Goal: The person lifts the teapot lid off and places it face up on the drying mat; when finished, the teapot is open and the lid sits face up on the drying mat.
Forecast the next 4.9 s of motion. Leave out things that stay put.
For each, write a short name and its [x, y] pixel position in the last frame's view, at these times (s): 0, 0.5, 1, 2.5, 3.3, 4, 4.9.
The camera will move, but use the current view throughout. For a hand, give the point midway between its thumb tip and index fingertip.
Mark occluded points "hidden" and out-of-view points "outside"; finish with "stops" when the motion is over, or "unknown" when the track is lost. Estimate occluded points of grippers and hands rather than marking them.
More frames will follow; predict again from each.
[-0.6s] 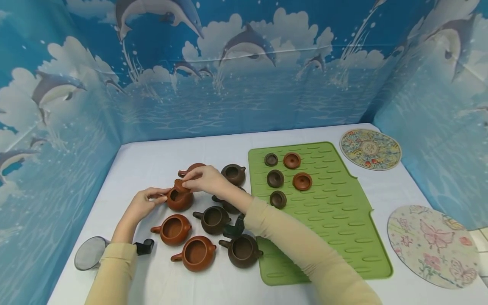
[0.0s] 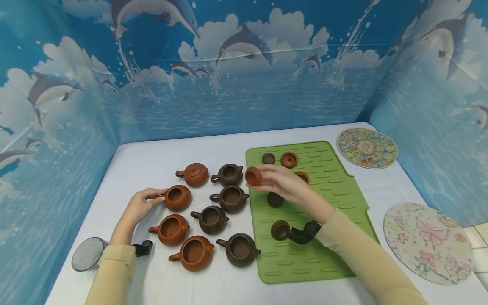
small reddish-brown clay teapot lid: [253, 176] [294, 187] [302, 202] stops
small reddish-brown clay teapot lid: [194, 169] [194, 169] [194, 169] [194, 169] [194, 170] [194, 171] [212, 158]
left hand: [174, 194] [173, 194] [173, 194] [174, 171] [190, 169] stops
right hand: [262, 173] [304, 182] [312, 196] [277, 169] [200, 165] [199, 170] [223, 156]

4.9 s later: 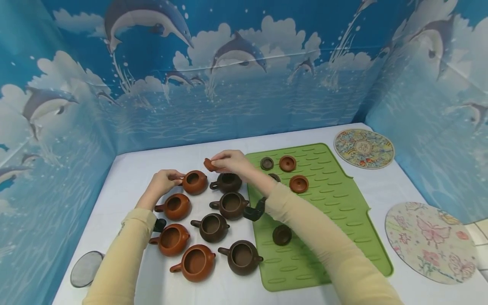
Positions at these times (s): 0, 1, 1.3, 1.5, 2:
small reddish-brown clay teapot lid: [209, 164] [307, 217] [310, 228] [312, 232] [311, 233]
right hand: [220, 162] [316, 211] [317, 221] [319, 225] [317, 226]

